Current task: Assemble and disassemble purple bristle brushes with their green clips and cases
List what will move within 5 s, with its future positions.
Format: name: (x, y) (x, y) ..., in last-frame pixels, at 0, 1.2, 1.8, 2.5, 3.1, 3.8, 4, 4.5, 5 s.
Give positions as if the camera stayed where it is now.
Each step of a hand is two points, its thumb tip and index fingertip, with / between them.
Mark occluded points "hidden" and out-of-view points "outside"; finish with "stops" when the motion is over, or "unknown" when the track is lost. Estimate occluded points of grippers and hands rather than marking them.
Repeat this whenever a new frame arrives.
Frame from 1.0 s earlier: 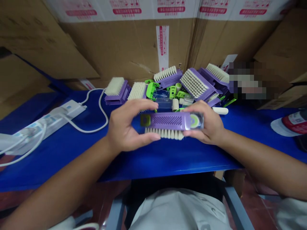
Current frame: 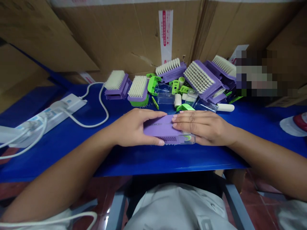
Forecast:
purple brush with white bristles: (166, 129) (165, 126) (165, 113) (167, 117) (167, 116) (161, 113) (162, 116) (162, 119) (162, 121)
clear plastic end cap: (189, 137) (189, 132) (190, 110) (191, 115) (191, 115) (195, 119) (192, 123) (197, 130) (196, 134)
left hand: (164, 145)/(168, 116) (164, 135)/(169, 109) (160, 120)/(164, 100) (161, 122)/(165, 104) (161, 122)/(166, 103) (143, 105)/(140, 80) (155, 120)/(156, 99) (158, 134)/(158, 95) (156, 135)/(158, 94)
right hand: (187, 138)/(173, 129) (188, 135)/(176, 134) (175, 126)/(178, 112) (178, 129)/(178, 117) (178, 129)/(178, 116) (180, 130)/(180, 118) (182, 127)/(177, 115) (191, 125)/(179, 121) (192, 127)/(179, 124)

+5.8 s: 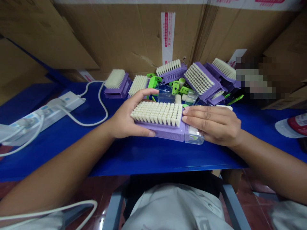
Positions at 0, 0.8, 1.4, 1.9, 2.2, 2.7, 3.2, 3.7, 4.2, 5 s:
purple brush with white bristles: (162, 121) (165, 121) (164, 120) (164, 119) (164, 119) (160, 110) (157, 103) (155, 99) (153, 94) (148, 89)
clear plastic end cap: (195, 135) (200, 126) (200, 122) (200, 121) (201, 121) (210, 98) (204, 95) (197, 98) (197, 94) (208, 90)
left hand: (155, 135)/(159, 93) (157, 129)/(159, 98) (155, 127)/(159, 103) (155, 127)/(159, 103) (154, 126)/(159, 103) (151, 118)/(156, 96) (147, 113)/(154, 92) (146, 109)/(155, 87) (145, 106)/(155, 80) (140, 101)/(149, 73)
right hand: (190, 129)/(179, 124) (189, 125)/(181, 116) (185, 127)/(182, 115) (186, 127)/(181, 115) (186, 126)/(182, 114) (190, 113)/(195, 98) (189, 109)/(194, 86) (187, 114)/(195, 89) (194, 104)/(199, 87) (200, 97)/(206, 82)

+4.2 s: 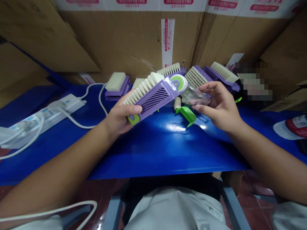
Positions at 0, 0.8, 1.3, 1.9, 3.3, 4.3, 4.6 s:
purple brush with white bristles: (153, 97) (149, 92) (151, 93) (152, 94) (163, 113) (170, 124) (170, 127)
clear plastic end cap: (197, 97) (208, 93) (233, 83) (207, 113) (206, 110) stops
left hand: (146, 109)/(155, 84) (141, 104)/(150, 76) (141, 105)/(149, 76) (144, 105)/(151, 82) (154, 124)/(155, 96) (159, 135)/(166, 105) (162, 141)/(171, 109)
right hand: (194, 106)/(199, 90) (200, 100)/(205, 85) (215, 90)/(222, 79) (199, 119)/(194, 115) (196, 117)/(197, 103) (195, 132)/(185, 113) (196, 131)/(185, 112)

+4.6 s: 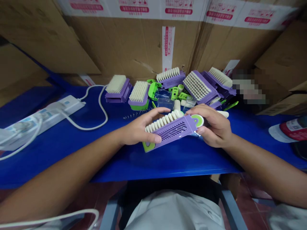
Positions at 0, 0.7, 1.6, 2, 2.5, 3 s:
purple brush with white bristles: (170, 130) (176, 135) (184, 138) (186, 139) (184, 144) (185, 145)
left hand: (162, 143)/(171, 112) (167, 166)/(179, 118) (176, 150)/(186, 122) (177, 150)/(187, 120) (181, 150)/(189, 131) (181, 159)/(192, 132)
right hand: (195, 134)/(185, 115) (201, 129)/(187, 119) (194, 151)/(196, 150) (200, 150)/(202, 146) (190, 198)/(184, 185) (191, 194)/(188, 186)

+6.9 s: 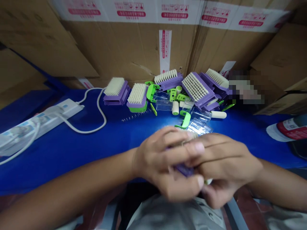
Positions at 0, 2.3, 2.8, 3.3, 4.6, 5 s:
purple brush with white bristles: (185, 165) (177, 155) (174, 145) (172, 136) stops
left hand: (191, 175)/(199, 166) (199, 204)/(186, 185) unknown
right hand: (186, 177)/(191, 156) (177, 193)/(181, 175) unknown

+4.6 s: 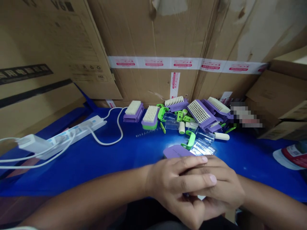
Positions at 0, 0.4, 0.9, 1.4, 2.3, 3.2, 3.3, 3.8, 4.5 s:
left hand: (197, 202)/(202, 207) (195, 200)/(197, 206) (195, 202)/(204, 206) (194, 203)/(198, 205) (186, 196)/(194, 206) (193, 200)/(195, 206) (194, 202)/(193, 208) (193, 200)/(196, 203) (192, 200)/(192, 206)
right hand: (189, 203)/(186, 194) (193, 204)/(190, 196) (187, 204)/(185, 195) (190, 203)/(185, 192) (186, 201)/(187, 191) (189, 205)/(186, 194) (189, 207)/(185, 194) (191, 210)/(187, 194) (194, 204)/(186, 192)

